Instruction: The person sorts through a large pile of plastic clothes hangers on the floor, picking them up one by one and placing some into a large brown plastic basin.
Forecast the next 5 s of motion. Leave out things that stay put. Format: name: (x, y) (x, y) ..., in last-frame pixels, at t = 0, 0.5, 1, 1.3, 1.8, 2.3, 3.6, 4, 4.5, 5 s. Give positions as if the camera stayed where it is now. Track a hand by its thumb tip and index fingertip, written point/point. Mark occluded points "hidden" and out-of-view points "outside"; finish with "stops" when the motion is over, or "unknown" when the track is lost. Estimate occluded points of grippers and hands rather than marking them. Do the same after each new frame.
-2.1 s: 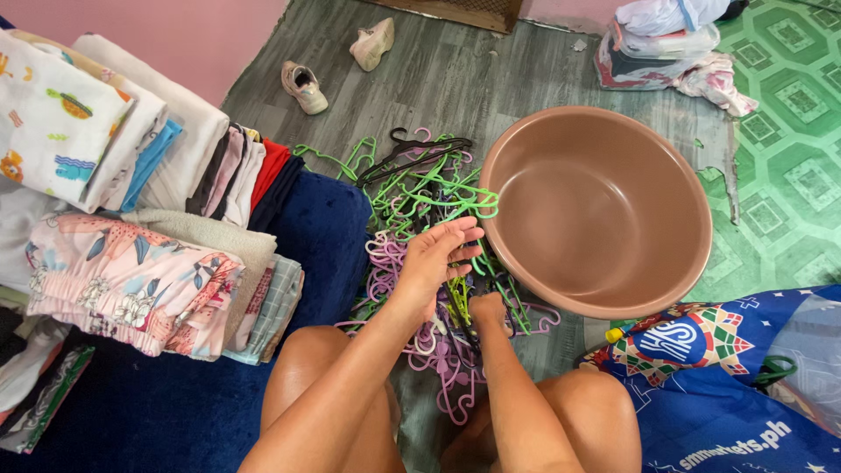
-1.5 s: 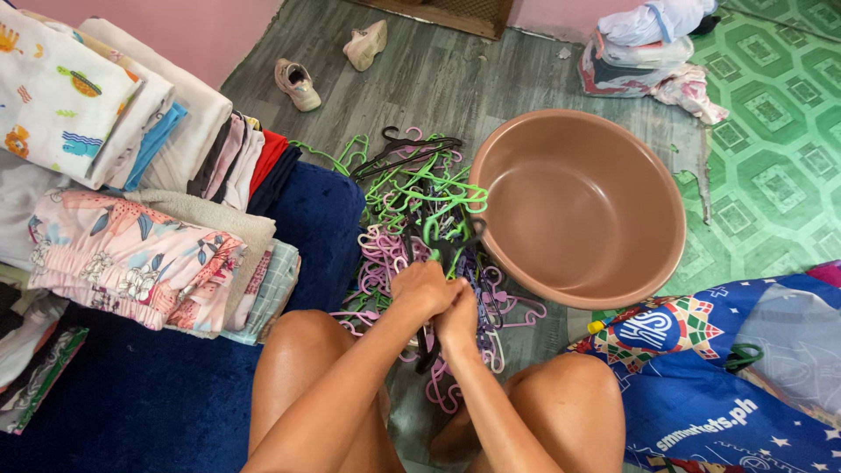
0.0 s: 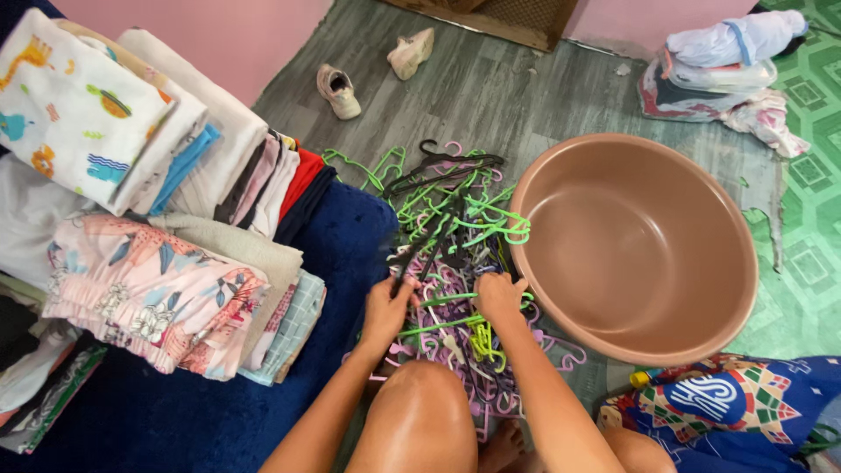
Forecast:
green plastic hanger: (453, 311) (492, 252) hidden hidden hidden hidden hidden hidden hidden hidden
green plastic hanger: hidden hidden hidden hidden hidden hidden (490, 244) (493, 262) (484, 245) (485, 233)
left hand: (410, 282)/(417, 288) (423, 267)/(431, 274) (418, 254)/(426, 258) (417, 253)/(424, 260) (417, 262)/(423, 265) (424, 256)/(426, 266) (414, 255)/(415, 267) (407, 251)/(408, 258) (410, 257)/(416, 259) (423, 265)/(421, 275)
right hand: (479, 302)/(480, 296) (516, 283)/(515, 278) (434, 289)/(430, 278) (467, 241)/(465, 233) (481, 257)/(480, 257) (477, 281)/(475, 267) (461, 280)/(460, 275) (500, 293)/(505, 288) (480, 267)/(482, 270) (487, 300)/(495, 291)

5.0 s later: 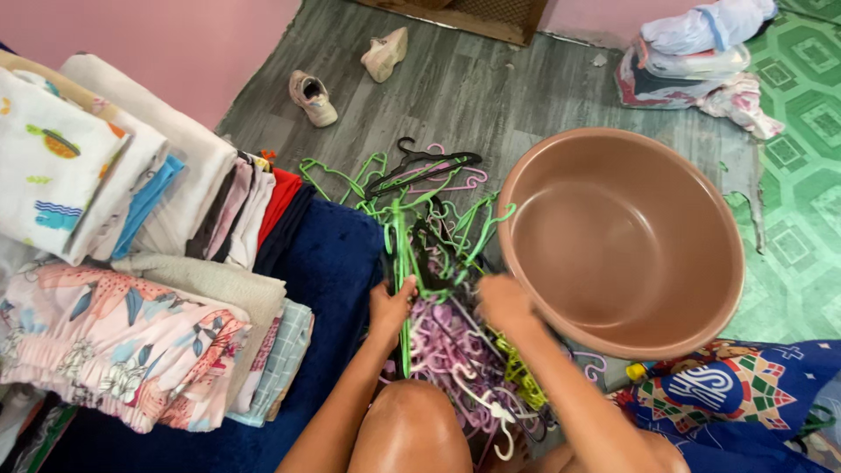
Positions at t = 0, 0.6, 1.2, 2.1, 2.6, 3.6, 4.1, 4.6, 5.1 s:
bunch of green and black hangers: (401, 269) (414, 264) (415, 266) (437, 268) (424, 259) (403, 266) (412, 272) (430, 258) (427, 256)
green plastic hanger: (476, 239) (480, 239) (471, 258) hidden hidden hidden hidden hidden hidden
black plastic hanger: hidden hidden hidden hidden hidden (481, 269) (499, 257) (476, 250) hidden
left hand: (413, 277)/(411, 287) (420, 265)/(418, 275) (419, 270)/(418, 277) (434, 276)/(445, 279) (424, 268)/(434, 271) (403, 257)/(409, 255) (441, 284)/(416, 274) (446, 281)/(433, 264) (450, 281)/(436, 260)
right hand: (481, 309)/(490, 298) (461, 263)/(472, 247) (496, 273)/(510, 245) (429, 298)/(445, 270) (423, 305)/(429, 278) (500, 283)/(502, 274) (528, 297)/(530, 284) (479, 294)/(480, 272) (448, 301)/(449, 287)

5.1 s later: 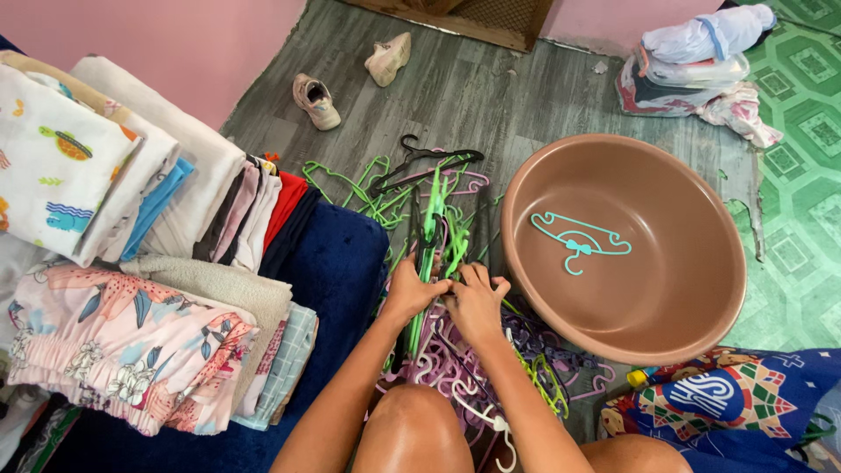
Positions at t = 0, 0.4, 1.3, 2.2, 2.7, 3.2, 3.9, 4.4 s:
bunch of green and black hangers: (427, 256) (437, 238) (472, 254) (440, 250) (493, 213) (555, 252) (529, 256) (508, 273)
left hand: (450, 282)/(436, 261) (441, 260)/(423, 245) (484, 296)/(471, 269) (461, 247)/(453, 252) (500, 240)/(500, 222) (482, 343)/(486, 314) (400, 299)/(396, 316) (447, 319)/(439, 307)
right hand: (448, 302)/(449, 288) (466, 313)/(463, 302) (506, 250)/(507, 234) (495, 289)/(493, 275) (484, 254)/(479, 234) (533, 256)/(538, 257) (496, 286)/(503, 283) (473, 314)/(488, 310)

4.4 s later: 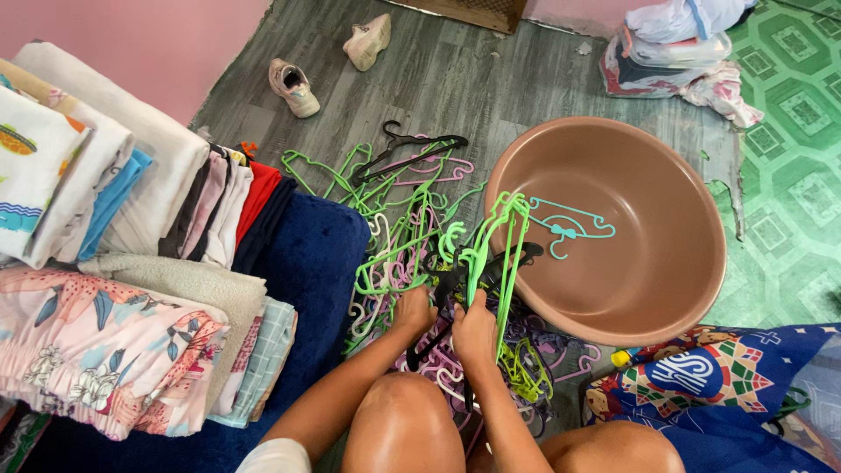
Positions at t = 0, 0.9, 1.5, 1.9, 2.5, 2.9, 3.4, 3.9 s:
bunch of green and black hangers: (493, 263) (485, 243) (486, 225) (478, 228) (398, 228) (399, 237) (390, 246) (406, 251)
black plastic hanger: (453, 289) (423, 267) (408, 229) (399, 286) hidden hidden hidden hidden
green plastic hanger: hidden hidden hidden hidden (425, 271) (417, 271) (433, 280) (485, 246)
left hand: (434, 310)/(425, 298) (466, 261)/(450, 257) (429, 253)/(425, 255) (458, 252)/(452, 257) (411, 215)/(413, 226) (413, 242)/(414, 239) (402, 247)/(402, 246) (418, 250)/(419, 252)
right hand: (458, 305)/(473, 301) (454, 277)/(462, 263) (473, 286)/(479, 275) (461, 274)/(464, 261) (434, 279)/(425, 284) (424, 298)/(422, 297) (443, 319)/(441, 319) (519, 293)/(521, 272)

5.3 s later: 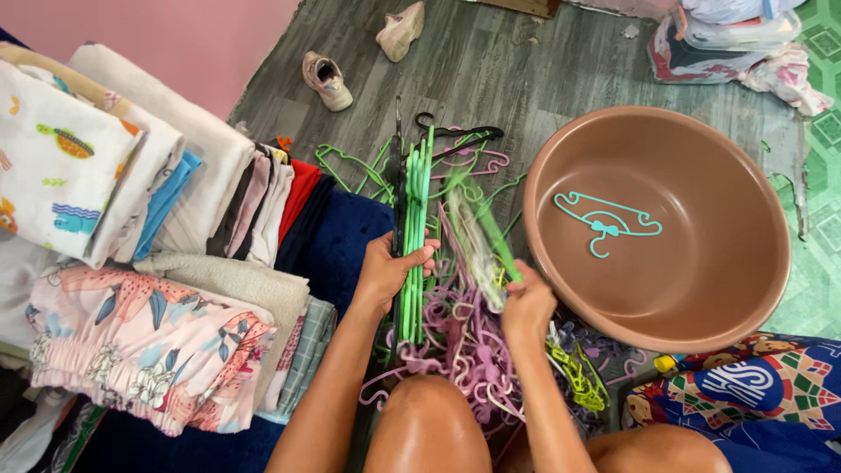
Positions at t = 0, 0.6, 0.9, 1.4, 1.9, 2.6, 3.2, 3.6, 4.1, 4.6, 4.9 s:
bunch of green and black hangers: (413, 236) (415, 247) (421, 254) (425, 266) (442, 254) (427, 258) (432, 226) (443, 224) (428, 215) (434, 209) (455, 198)
green plastic hanger: (486, 234) (515, 275) (521, 252) (509, 263) (522, 237) (549, 216) (451, 248) hidden hidden hidden hidden
small white hanger with bow: (476, 256) (512, 279) (548, 310) (526, 346) (528, 344) stops
left hand: (429, 249)/(427, 235) (432, 255)/(429, 246) (439, 262)/(436, 254) (447, 270)/(440, 266) (474, 257)/(457, 267) (450, 266)/(438, 266) (454, 248)/(447, 233) (458, 254)/(457, 240) (441, 248)/(441, 232) (454, 243)/(451, 226) (476, 241)/(471, 223)
right hand: (521, 289)/(518, 266) (562, 284)/(554, 264) (578, 278)/(574, 255) (571, 280)/(566, 263) (574, 281)/(571, 257) (585, 280)/(577, 265) (463, 299)/(460, 277) (470, 287)/(466, 274) (510, 272)/(505, 257) (435, 306)/(463, 243) (444, 280)/(471, 237)

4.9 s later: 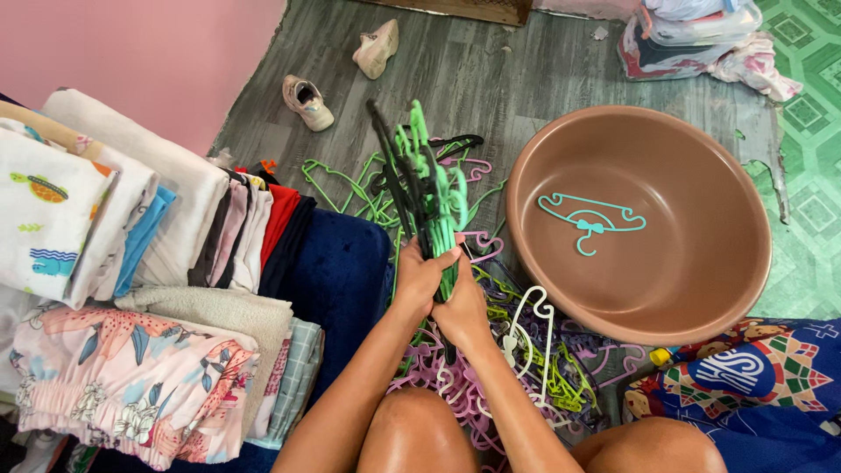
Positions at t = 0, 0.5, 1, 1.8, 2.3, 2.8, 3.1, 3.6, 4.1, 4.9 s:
bunch of green and black hangers: (431, 210) (461, 204) (643, 173) (627, 248) (602, 242) (599, 250) (603, 243) (624, 249) stops
small teal hanger with bow: (591, 219) (591, 219) (591, 219) (591, 219) (591, 219) (591, 219) (591, 219) (542, 213) (535, 181) (476, 298)
left hand: (457, 250)/(451, 233) (491, 247)/(482, 228) (659, 209)/(639, 193) (615, 289)/(601, 281) (578, 279)/(569, 273) (552, 271)/(547, 262) (542, 266)/(525, 254) (522, 220)/(526, 226) (503, 192)/(505, 194) (469, 260)/(443, 262)
right hand: (428, 292)/(452, 247) (450, 285)/(465, 257) (643, 218)/(651, 218) (618, 278)/(622, 276) (585, 272)/(597, 262) (551, 276)/(555, 270) (552, 266)/(557, 257) (569, 263)/(567, 255) (554, 238)/(551, 233) (472, 218)/(470, 214)

